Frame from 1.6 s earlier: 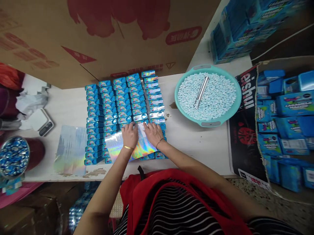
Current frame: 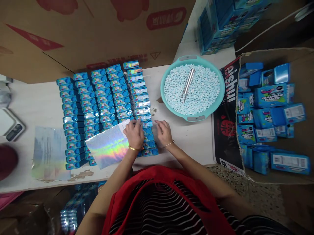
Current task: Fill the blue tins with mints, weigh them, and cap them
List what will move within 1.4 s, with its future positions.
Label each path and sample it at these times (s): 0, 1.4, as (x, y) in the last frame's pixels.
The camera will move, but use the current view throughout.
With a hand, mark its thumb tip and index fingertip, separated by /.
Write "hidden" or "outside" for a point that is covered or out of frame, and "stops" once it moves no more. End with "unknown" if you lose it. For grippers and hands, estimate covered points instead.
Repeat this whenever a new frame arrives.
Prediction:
holographic sticker sheet: (112, 144) (111, 151)
left hand: (142, 127)/(141, 120) (114, 152)/(111, 153)
right hand: (157, 126)/(153, 121) (130, 137)/(126, 135)

